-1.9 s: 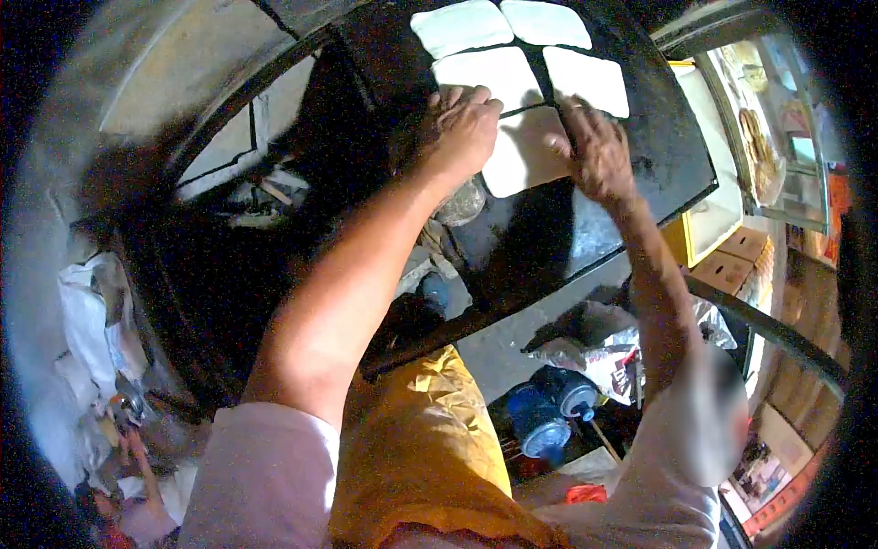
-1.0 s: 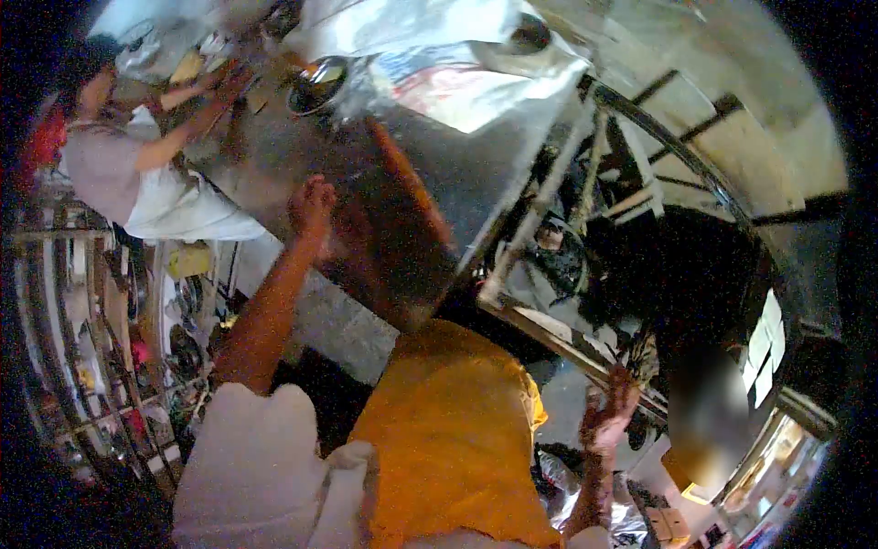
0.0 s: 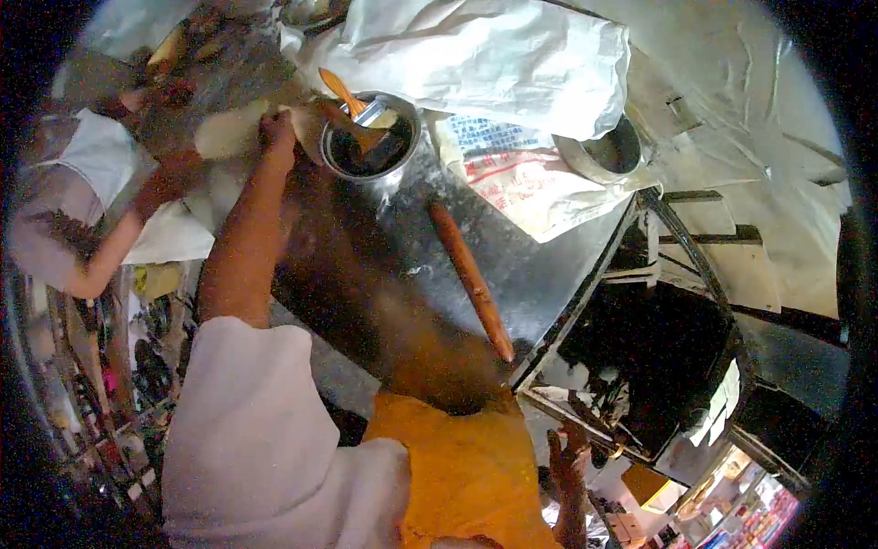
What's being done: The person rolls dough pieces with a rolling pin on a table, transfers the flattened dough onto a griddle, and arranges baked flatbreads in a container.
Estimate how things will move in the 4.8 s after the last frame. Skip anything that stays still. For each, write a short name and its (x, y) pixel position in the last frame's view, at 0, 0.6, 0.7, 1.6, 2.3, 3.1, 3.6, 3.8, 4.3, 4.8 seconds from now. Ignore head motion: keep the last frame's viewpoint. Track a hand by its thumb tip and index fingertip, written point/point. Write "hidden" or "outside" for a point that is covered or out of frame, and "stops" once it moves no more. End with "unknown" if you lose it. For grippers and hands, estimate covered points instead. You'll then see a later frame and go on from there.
flat rectangular dough piece: (302, 126) (593, 356) (610, 424) (704, 451) (705, 439) hidden hidden hidden hidden (707, 449)
flat rectangular dough piece: hidden hidden hidden hidden hidden hidden (241, 165) (241, 165) (232, 173) (568, 429)
left hand: (295, 114)/(291, 119) (539, 325)/(562, 301) (586, 386)/(608, 382) (688, 468)/(690, 464) (690, 440)/(701, 430) (591, 424)/(591, 411) (244, 226)/(247, 224) (220, 198)/(221, 197) (210, 183)/(212, 162) (564, 453)/(586, 416)
right hand: (554, 435)/(562, 422) (593, 421)/(592, 376) (634, 454)/(624, 425) (709, 475)/(706, 471) (699, 443)/(711, 439) (682, 465)/(692, 455) (568, 484)/(572, 474) (544, 472)/(554, 459) (537, 440)/(547, 426) (615, 466)/(604, 445)

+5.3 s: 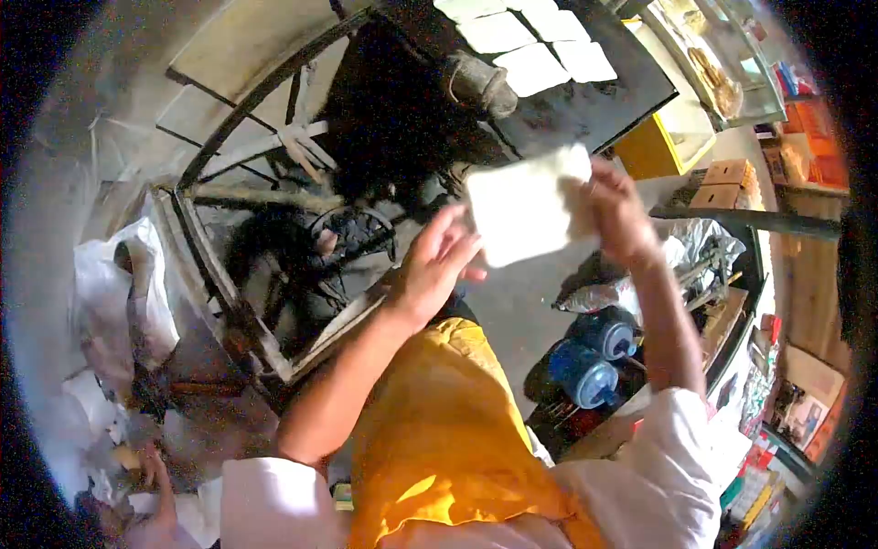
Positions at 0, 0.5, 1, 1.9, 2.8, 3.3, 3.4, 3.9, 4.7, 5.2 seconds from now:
flat rectangular dough piece: (530, 207) (567, 121) stops
flat rectangular dough piece: (149, 420) (149, 420) (149, 420) (151, 419) (423, 471) (604, 370) (610, 338) (622, 112) (630, 84) (630, 84)
left hand: (474, 235)/(472, 212) (368, 335)/(370, 322) (190, 439)/(191, 433) (160, 412)/(158, 410) (374, 459)/(395, 429) (558, 353)/(558, 348) (567, 322)/(566, 321) (593, 104)/(585, 86) (559, 20)/outside (553, 72)/(527, 33)
right hand: (579, 183)/(562, 173) (512, 231)/(514, 222) (346, 405)/(342, 393) (279, 435)/(282, 422) (476, 444)/(445, 436) (603, 361)/(598, 344) (609, 328)/(602, 314) (654, 120)/(652, 116) (681, 165)/(675, 160) (607, 82)/(596, 52)

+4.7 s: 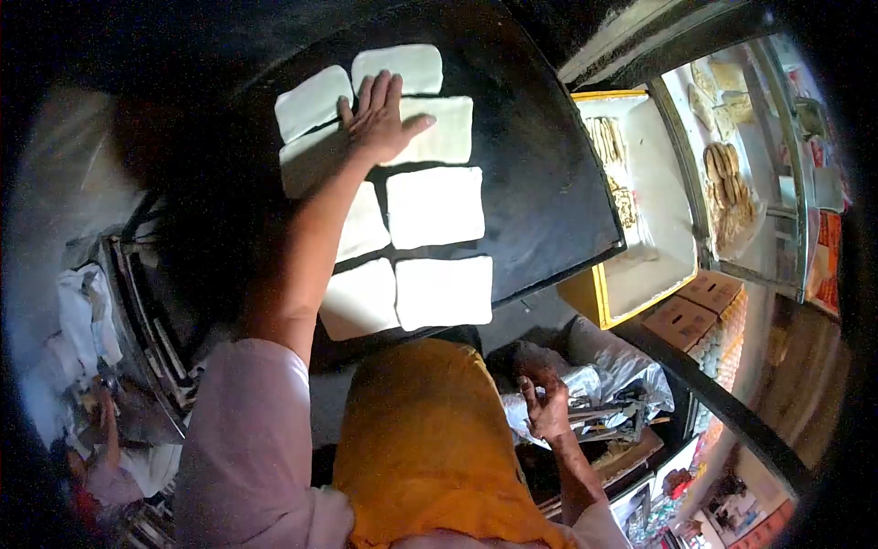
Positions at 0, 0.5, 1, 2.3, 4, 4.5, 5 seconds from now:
flat rectangular dough piece: (313, 159) (313, 159) (313, 159) (353, 133) (344, 135) stops
flat rectangular dough piece: (428, 130) (421, 101) (421, 101) (421, 91) stops
flat rectangular dough piece: (357, 220) (350, 220) (357, 198) (357, 198) (357, 198) (357, 198) (374, 192)
flat rectangular dough piece: (435, 207) (434, 204) (455, 160) stops
flat rectangular dough piece: (358, 299) (358, 299) (365, 296) (380, 271) stops
flat rectangular dough piece: (443, 292) (443, 292) (438, 290) (478, 229) stops
left hand: (430, 119)/(395, 74) (358, 233)/(331, 174) (376, 326)/(358, 267) (349, 136)/(326, 96) (231, 353)/(228, 339) (299, 255)/(296, 248) (323, 196)/(315, 190)
right hand: (525, 380)/(525, 367) (402, 277)/(417, 213) (433, 340)/(442, 291) (425, 147)/(427, 103) unknown

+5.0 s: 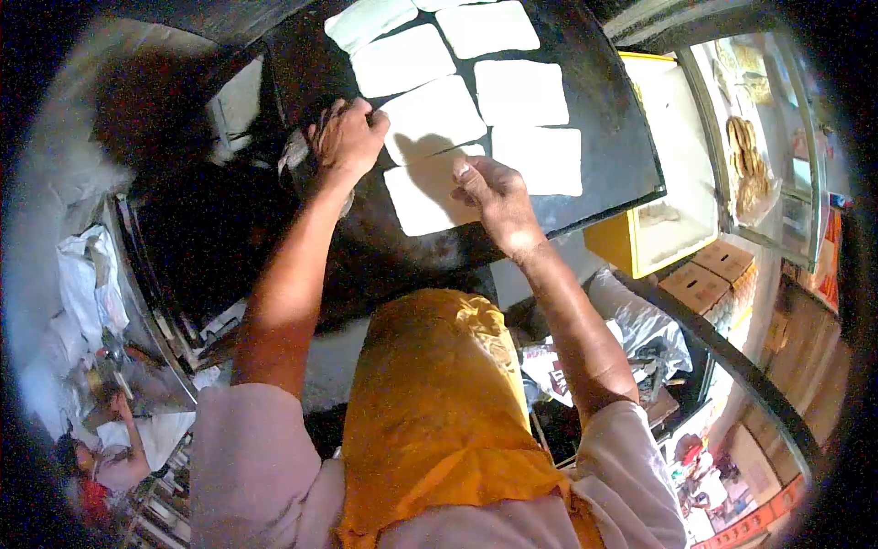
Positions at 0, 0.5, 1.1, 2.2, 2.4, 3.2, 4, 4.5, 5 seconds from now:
flat rectangular dough piece: (369, 21) (369, 21) (369, 21) (364, 17) (381, 58) (332, 66) (369, 80) (382, 56) (336, 120)
flat rectangular dough piece: (453, 3) (453, 3) (453, 3) (453, 3) (453, 3) (453, 3) (492, 45) (490, 47) (470, 38)
flat rectangular dough piece: (402, 60) (402, 60) (402, 60) outside (388, 14) (350, 19) stops
flat rectangular dough piece: (487, 29) (487, 29) (487, 29) (487, 29) (487, 29) (425, 9) outside outside (403, 23)
flat rectangular dough piece: (431, 118) (464, 122) (466, 192) (436, 183) stops
flat rectangular dough piece: (431, 194) (431, 194) (432, 116) (412, 110) (412, 110) (412, 110) (412, 110) (412, 110) (417, 121)
left hand: (378, 118)/(366, 113) (449, 165)/(449, 138) (403, 141)/(401, 101) (382, 55)/(371, 39) (377, 104)/(379, 80) (365, 2)/(401, 6) (370, 63)/(352, 26) (402, 91)/(390, 53) (417, 149)/(417, 101)
right hand: (457, 165)/(456, 178) (518, 127)/(471, 135) (474, 237)/(457, 174) outside (430, 16)/outside outside (512, 93)/(514, 61) (477, 19)/(461, 8) (462, 85)/(461, 44)

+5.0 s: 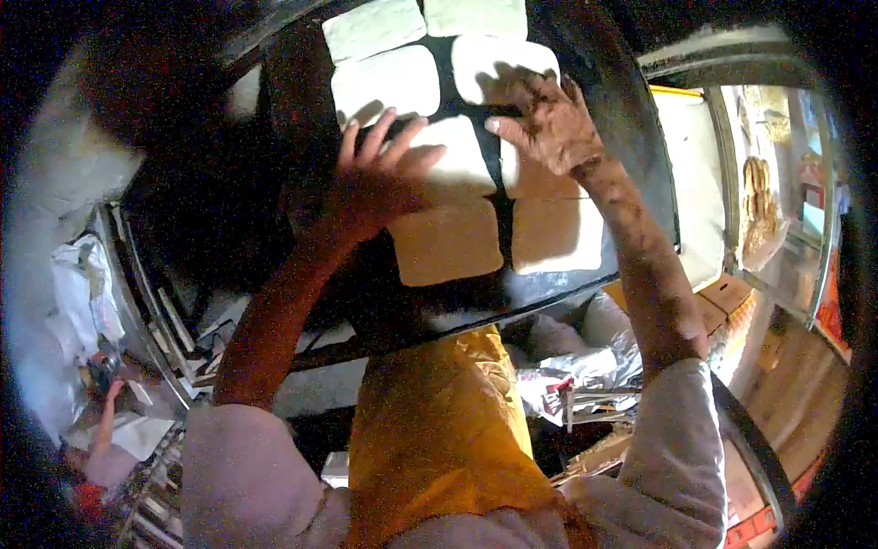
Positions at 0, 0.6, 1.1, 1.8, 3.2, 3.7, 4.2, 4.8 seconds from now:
flat rectangular dough piece: (503, 70) (470, 110) (470, 110) (470, 110) (470, 110) (470, 110) (470, 110) hidden
flat rectangular dough piece: (446, 243) (446, 243) (446, 243) (414, 294) (398, 285) (398, 285) (398, 285) hidden
flat rectangular dough piece: (542, 167) (531, 182) (578, 329) (523, 287) (512, 269) (512, 269) (512, 269) hidden
flat rectangular dough piece: (436, 165) (383, 218) (383, 218) (383, 218) (383, 218) (383, 218) (383, 218) hidden
flat rectangular dough piece: (557, 235) (557, 235) (508, 301) (505, 197) (505, 197) (505, 197) (505, 197) hidden
left hand: (433, 196)/(438, 143) (482, 167)/(477, 146) (516, 362)/(535, 323) (443, 357)/(429, 306) (469, 415)/(462, 391) (512, 404)/(500, 383) (570, 346)/(556, 328) (664, 288)/(661, 277)
right hand: (490, 131)/(493, 79) (567, 258)/(569, 232) (652, 344)/(597, 315) (506, 356)/(528, 310) (556, 400)/(564, 380) (566, 407)/(567, 399) (672, 317)/(678, 300) (636, 210)/(660, 195)

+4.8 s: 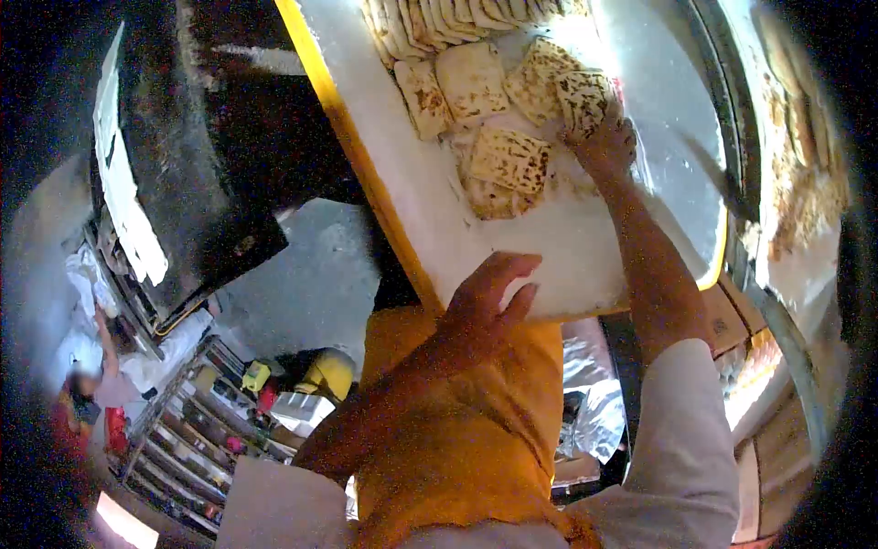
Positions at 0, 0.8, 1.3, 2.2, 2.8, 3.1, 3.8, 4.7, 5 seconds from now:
browned baked flatbread: (584, 100) (558, 86) (589, 85) (471, 84) (457, 84) (452, 77) (450, 81) hidden hidden
browned baked flatbread: (538, 78) (528, 86) (577, 87) (449, 83) (439, 84) (435, 77) (436, 82) hidden hidden
pale baked flatbread: (473, 81) (473, 81) (473, 81) (432, 86) (425, 90) (422, 80) (424, 82) hidden hidden
dark-spotted baked flatbreads: (508, 167) (508, 167) (508, 167) (500, 173) (481, 74) (483, 76) (479, 67) hidden hidden
left hand: (531, 289)/(531, 263) (538, 99)/(528, 96) (565, 105)/(568, 106) (447, 128)/(415, 117) (456, 126)/(447, 122) (452, 89)/(420, 84) (471, 117)/(436, 96) (340, 378)/(347, 363) (282, 385)/(288, 372)
right hand: (568, 131)/(620, 106) (546, 116)/(554, 99) (571, 101)/(587, 88) (506, 172)/(505, 130) (476, 104)/(500, 74) (482, 110)/(507, 75) (469, 99)/(494, 65) (619, 277)/(628, 256) (535, 447)/(526, 444)

